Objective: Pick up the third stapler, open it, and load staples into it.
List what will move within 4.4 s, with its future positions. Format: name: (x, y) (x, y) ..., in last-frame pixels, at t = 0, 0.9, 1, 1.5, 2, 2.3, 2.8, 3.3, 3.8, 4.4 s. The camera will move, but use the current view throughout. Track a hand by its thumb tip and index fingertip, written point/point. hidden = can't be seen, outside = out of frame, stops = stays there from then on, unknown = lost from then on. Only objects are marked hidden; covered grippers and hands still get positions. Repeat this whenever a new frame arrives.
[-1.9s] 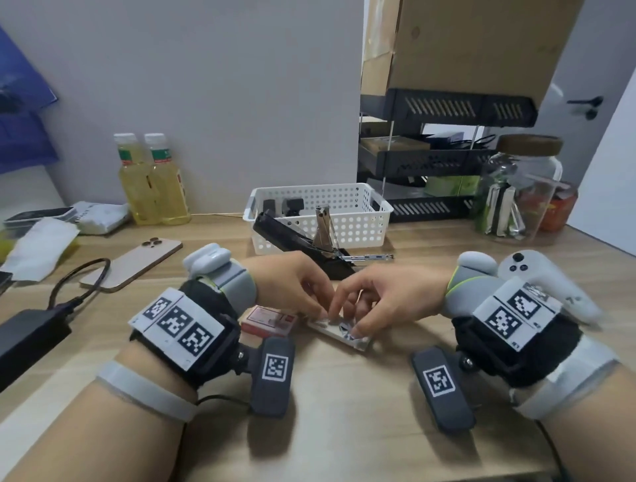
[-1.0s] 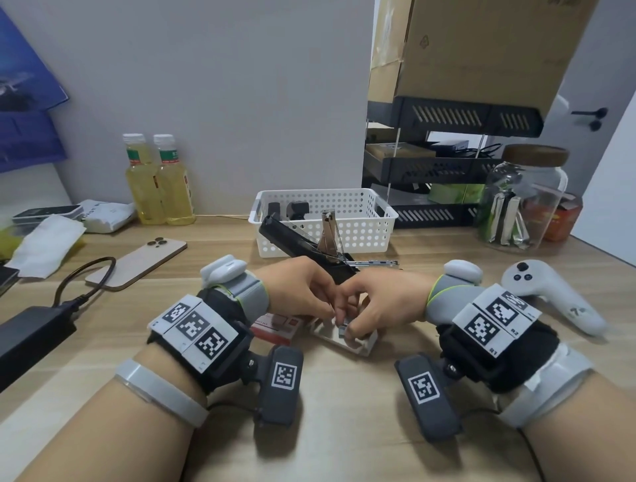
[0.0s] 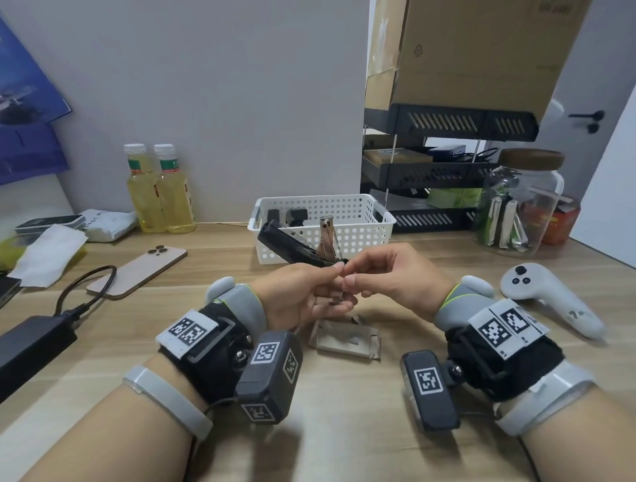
strip of silver staples: (343, 282) (395, 256) (395, 259) (402, 257) (394, 262) (390, 267) (387, 268) (348, 278) (335, 281) hidden
left hand: (343, 266)/(356, 291) (359, 312)/(366, 315) (358, 316)/(367, 316) (356, 320)/(357, 315) (351, 309)/(353, 307) (352, 308)/(354, 306) (352, 300)/(353, 300) (354, 285)/(356, 286) (332, 300)/(353, 285) (341, 282)/(355, 286)
right hand: (346, 282)/(345, 279) (399, 259)/(397, 252) (399, 259)/(399, 254) (405, 262)/(402, 253) (395, 264)/(394, 261) (392, 268)/(389, 264) (391, 270)/(389, 266) (352, 284)/(355, 276) (383, 263)/(382, 255) (377, 268)/(376, 262)

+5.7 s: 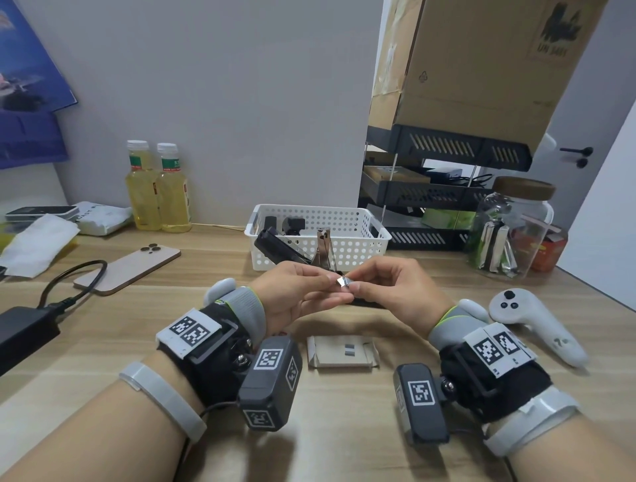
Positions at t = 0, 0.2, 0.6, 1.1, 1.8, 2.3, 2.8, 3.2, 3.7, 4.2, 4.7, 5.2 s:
strip of silver staples: (343, 282) (346, 281) (346, 284) (339, 275) (365, 282) stops
left hand: (335, 281)/(344, 286) (339, 283)/(346, 286) (342, 287)/(344, 281) (334, 274)/(338, 275) (362, 278)/(361, 279) (361, 279)/(358, 280) (357, 278)/(356, 280) (353, 278)/(352, 277) (350, 283)/(365, 283) (340, 277)/(356, 283) (343, 279)/(357, 283) (349, 284)/(358, 282)
right hand: (351, 288)/(350, 282) (353, 288)/(348, 282) (350, 286)/(349, 281) (372, 276)/(371, 268) (368, 287)/(367, 281) (377, 287)/(372, 280) (380, 285)/(375, 285) (379, 289)/(371, 285) (380, 290)/(366, 285) (388, 287)/(369, 284) (390, 288)/(366, 283) (404, 283)/(379, 284)

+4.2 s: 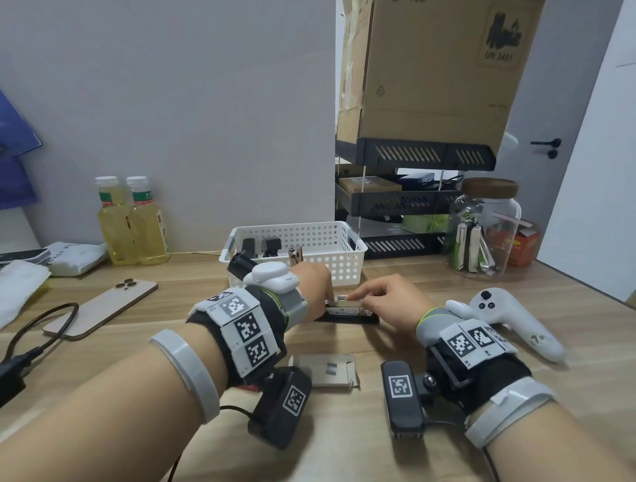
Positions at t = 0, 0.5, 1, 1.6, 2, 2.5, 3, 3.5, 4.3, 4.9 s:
black stapler: (336, 314) (336, 314) (336, 314) (336, 314) (336, 314) (336, 314) (336, 314) (336, 314) (305, 297) (327, 288)
short piece of silver staples: (331, 369) (331, 369) (331, 369) (331, 369) (331, 369) (333, 321) (334, 275) (336, 273) (322, 295) hidden
left hand: (316, 295)/(335, 298) (319, 297)/(336, 299) (327, 301)/(337, 297) (325, 298)/(338, 296) (329, 300)/(341, 296) (334, 367)/(338, 360) (336, 281)/(331, 280) (280, 233)/(281, 242) (253, 268)/(245, 263) (333, 260)/(329, 237)
right hand: (366, 300)/(346, 299) (368, 300)/(343, 298) (380, 294)/(356, 297) (380, 294)/(356, 297) (377, 282)/(359, 284) (359, 296)/(343, 300) (333, 279)/(336, 277) (338, 276)/(331, 270) (328, 299)/(322, 293) (376, 269)/(363, 285)

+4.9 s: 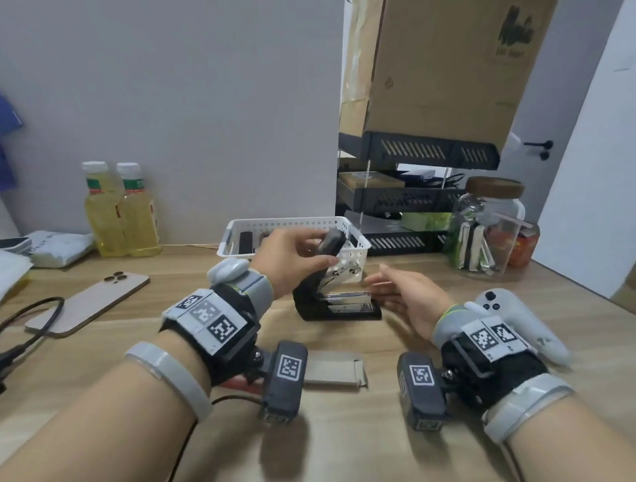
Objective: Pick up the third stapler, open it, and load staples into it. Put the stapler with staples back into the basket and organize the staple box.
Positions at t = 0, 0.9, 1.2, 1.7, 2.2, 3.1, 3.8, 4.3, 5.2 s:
black stapler: (328, 286) (333, 288) (306, 219) (285, 245) (290, 242) stops
grey cardboard staple box tray: (333, 371) (333, 371) (333, 371) (333, 371) (333, 371) (333, 371) (305, 306) (307, 292) (307, 296)
red and white staple box sleeve: (240, 384) (240, 384) (240, 384) (240, 384) (240, 384) (310, 285) hidden hidden hidden
left hand: (338, 258)/(333, 233) (327, 295)/(325, 274) (276, 202)/(275, 194) (233, 246)/(232, 229) (240, 260)/(223, 257) (309, 296)/(310, 277) (306, 319)/(301, 301) (291, 301)/(286, 286) (300, 308)/(301, 287)
right hand: (379, 267)/(366, 283) (357, 278)/(351, 285) (297, 220)/(298, 222) (278, 235)/(281, 243) (287, 235)/(290, 240) (312, 270)/(311, 278) (323, 294)/(327, 291) (329, 298)/(332, 283) (325, 295)/(323, 282)

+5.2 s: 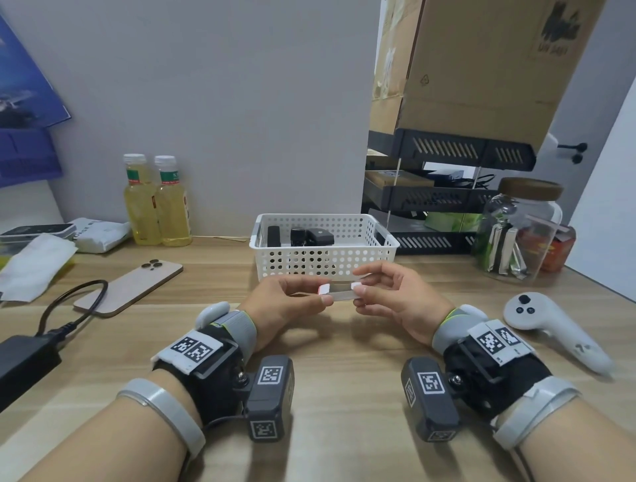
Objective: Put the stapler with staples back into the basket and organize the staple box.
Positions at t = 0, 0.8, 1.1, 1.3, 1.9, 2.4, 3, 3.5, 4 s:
grey cardboard staple box tray: (340, 289) (321, 294) (318, 294) (317, 294) (318, 296) (319, 295) (322, 282) hidden hidden
red and white staple box sleeve: hidden (382, 298) (360, 299) (359, 297) (354, 296) (349, 292) (330, 284) (349, 211) (350, 246)
left hand: (333, 300)/(332, 281) (344, 301)/(340, 290) (339, 298)/(337, 289) (338, 298)/(336, 290) (339, 301)/(334, 291) (311, 295)/(330, 279) (313, 264)/(334, 255) (234, 204)/(246, 211) (252, 220)/(252, 231)
right hand: (357, 290)/(354, 277) (384, 306)/(382, 291) (363, 301)/(357, 290) (365, 296)/(357, 287) (370, 295)/(359, 288) (358, 297)/(353, 284) (335, 291)/(333, 277) (350, 217)/(348, 208) (350, 228)/(348, 221)

